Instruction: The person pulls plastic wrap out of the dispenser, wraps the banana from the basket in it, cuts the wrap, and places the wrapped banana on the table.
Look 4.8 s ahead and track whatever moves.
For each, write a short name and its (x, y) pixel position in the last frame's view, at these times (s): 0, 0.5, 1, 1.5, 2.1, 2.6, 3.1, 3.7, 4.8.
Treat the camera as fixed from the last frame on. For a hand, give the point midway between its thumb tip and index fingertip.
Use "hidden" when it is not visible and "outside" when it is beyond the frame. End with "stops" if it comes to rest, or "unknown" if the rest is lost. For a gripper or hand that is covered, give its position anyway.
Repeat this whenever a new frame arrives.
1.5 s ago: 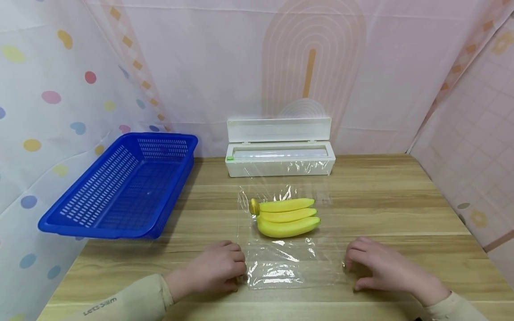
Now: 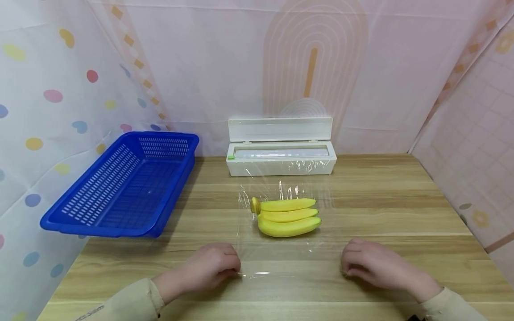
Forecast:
clear plastic wrap sheet: (288, 238) (288, 232) (288, 218) (287, 211) (286, 205) stops
left hand: (227, 271) (219, 257) (220, 239) (222, 223) (227, 206) (231, 199) (232, 195) (232, 196) (231, 191)
right hand: (331, 272) (335, 261) (334, 246) (333, 221) (325, 207) (322, 206) (318, 210) (308, 213) (306, 213)

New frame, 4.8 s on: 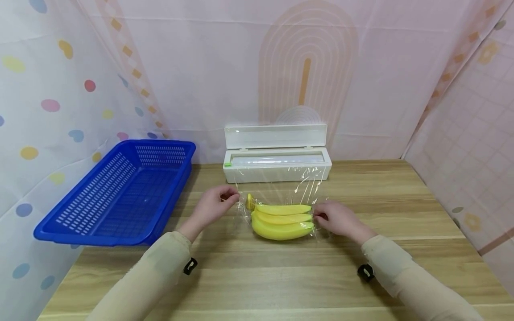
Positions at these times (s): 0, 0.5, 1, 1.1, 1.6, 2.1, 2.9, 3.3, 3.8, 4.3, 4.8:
yellow banana bunch: (282, 221) (282, 221) (282, 221) (282, 221) (281, 221) (283, 221) (283, 219) (282, 218) (283, 213) (282, 206) (281, 197)
clear plastic wrap sheet: (282, 209) (282, 209) (282, 209) (282, 209) (282, 209) (283, 208) (283, 207) (282, 207) (283, 202) (281, 199) (281, 193)
left hand: (228, 197) (220, 195) (240, 224) (245, 232) (246, 229) (248, 220) (246, 217) (246, 215) (248, 212) (249, 203) (250, 194)
right hand: (303, 218) (311, 211) (299, 223) (298, 227) (290, 231) (288, 230) (288, 227) (288, 224) (290, 212) (291, 198) (291, 186)

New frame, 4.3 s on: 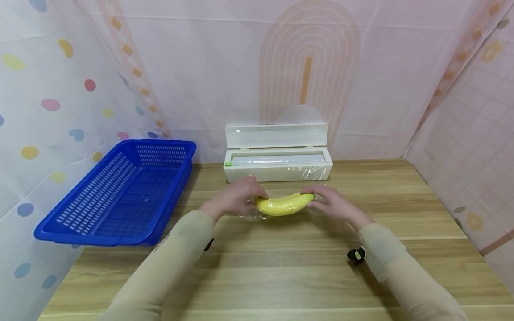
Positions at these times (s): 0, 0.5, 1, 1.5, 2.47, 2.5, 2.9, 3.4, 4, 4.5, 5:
yellow banana bunch: (283, 206) (282, 197) (282, 193) (282, 191) (281, 192) stops
clear plastic wrap sheet: (282, 199) (282, 193) (282, 191) (281, 188) stops
left hand: (250, 203) (251, 194) (253, 187) (253, 182) (240, 171) (239, 171) (228, 180) (237, 193) (231, 189) (231, 190) (219, 186)
right hand: (292, 198) (291, 186) (292, 181) (293, 179) (293, 179) (293, 179) (294, 180) (294, 180) (293, 181) (295, 179) (302, 177)

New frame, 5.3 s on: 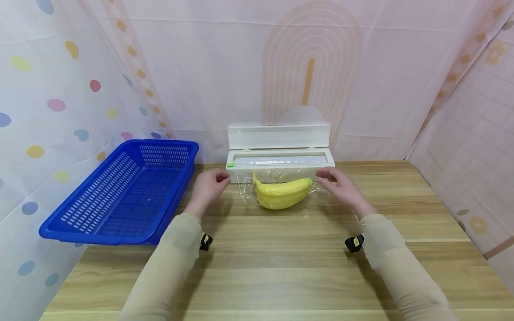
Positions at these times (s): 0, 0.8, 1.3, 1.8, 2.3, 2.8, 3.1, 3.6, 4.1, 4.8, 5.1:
left hand: (218, 178) (221, 160) (223, 164) stops
right hand: (305, 176) (291, 166) (278, 164) (266, 169) (260, 171) (259, 170) (251, 162) (238, 155) (228, 158) (222, 164) (221, 164)

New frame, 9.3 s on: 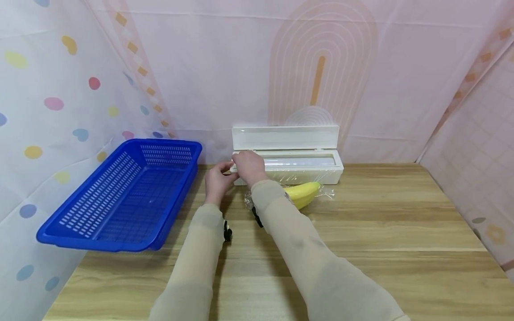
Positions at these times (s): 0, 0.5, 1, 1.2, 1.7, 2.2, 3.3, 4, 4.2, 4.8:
green slide cutter: hidden hidden hidden hidden hidden hidden (286, 165) (307, 164) (312, 164) (315, 164)
right hand: (226, 165) (231, 165) (239, 164) (242, 165) (251, 166) (266, 166) (275, 166) (298, 165) (302, 165) (305, 165)

